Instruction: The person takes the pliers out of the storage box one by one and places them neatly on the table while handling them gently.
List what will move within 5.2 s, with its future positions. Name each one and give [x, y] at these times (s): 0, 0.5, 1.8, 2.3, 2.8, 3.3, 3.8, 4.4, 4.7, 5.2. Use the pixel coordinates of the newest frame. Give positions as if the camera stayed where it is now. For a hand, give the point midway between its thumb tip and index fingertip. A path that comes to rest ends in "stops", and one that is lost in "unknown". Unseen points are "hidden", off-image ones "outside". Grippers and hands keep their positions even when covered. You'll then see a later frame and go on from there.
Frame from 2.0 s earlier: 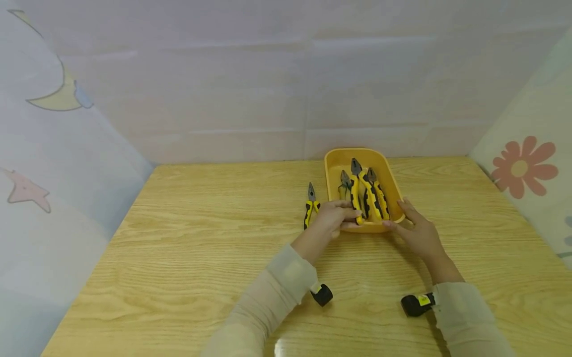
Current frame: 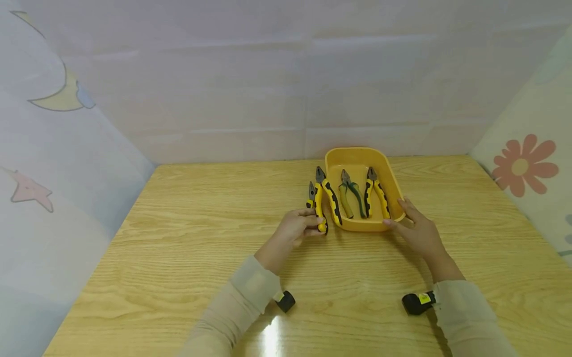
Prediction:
yellow and black combination pliers: [323, 184] [313, 187] [292, 193] stops
left hand: [326, 215] [317, 217] [296, 222] [293, 224] stops

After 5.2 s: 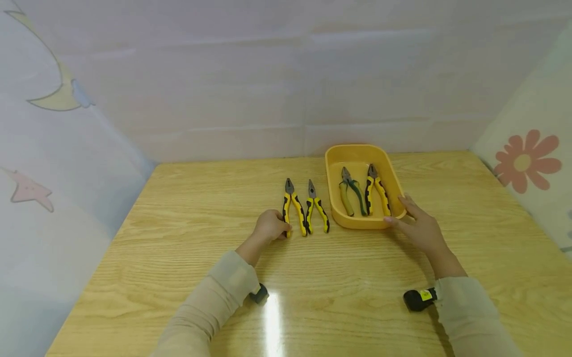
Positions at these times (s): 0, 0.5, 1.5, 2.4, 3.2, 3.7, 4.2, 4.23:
left hand: [294, 226] [293, 225] [300, 216] [316, 211] [329, 206] [336, 202] stops

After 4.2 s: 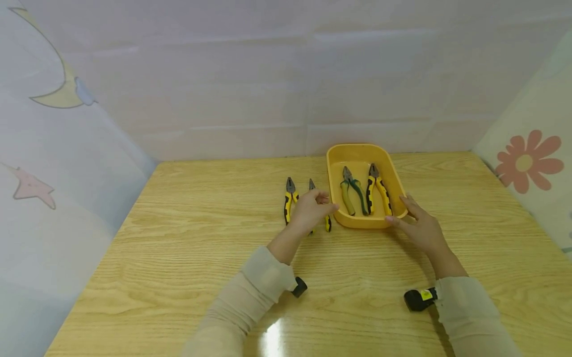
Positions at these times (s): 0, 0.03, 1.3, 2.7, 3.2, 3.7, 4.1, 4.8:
left hand: [341, 200] [342, 201] [356, 198] [366, 195] [366, 199] [369, 204] [367, 204] [364, 200]

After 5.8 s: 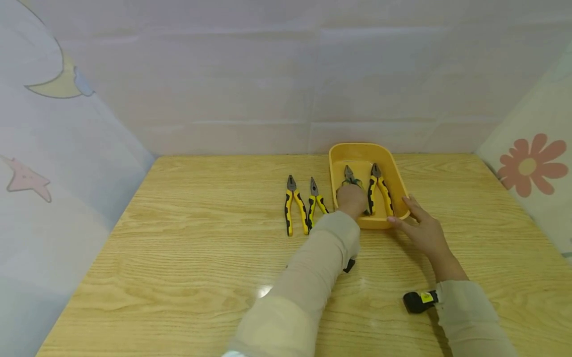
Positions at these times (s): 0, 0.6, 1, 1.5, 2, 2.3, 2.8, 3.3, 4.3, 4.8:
green and olive-yellow pliers: [350, 179] [351, 180] [353, 180] [353, 180] [353, 178] [353, 177] [358, 170] [360, 165] [360, 164] [352, 168]
left hand: [366, 201] [365, 204] [365, 199] [365, 198] [365, 194] [366, 194] [364, 190] [366, 187] [364, 189] [356, 194]

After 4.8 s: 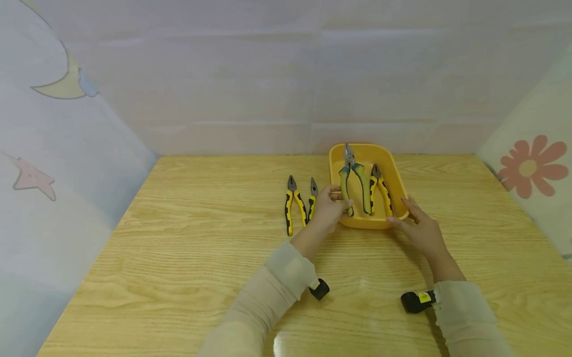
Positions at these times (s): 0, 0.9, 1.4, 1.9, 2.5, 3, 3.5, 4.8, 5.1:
green and olive-yellow pliers: [351, 169] [332, 181] [315, 183] [300, 185] [285, 189] [276, 191] [271, 194] stops
left hand: [355, 195] [334, 207] [317, 207] [303, 210] [287, 212] [277, 213] [273, 216] stops

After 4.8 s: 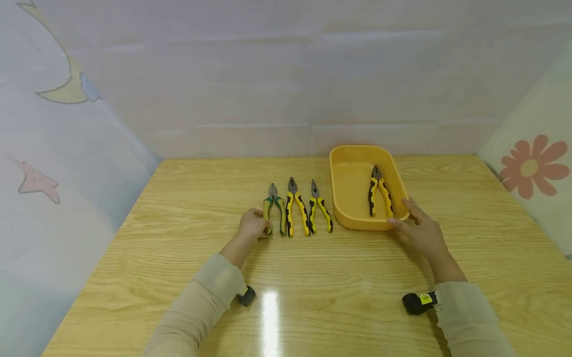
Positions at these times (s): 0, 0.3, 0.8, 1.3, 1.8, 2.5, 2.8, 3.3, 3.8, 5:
left hand: [273, 219] [273, 219] [273, 219] [271, 220] [274, 219] [308, 209] [324, 206] [345, 203] [361, 203] [383, 200]

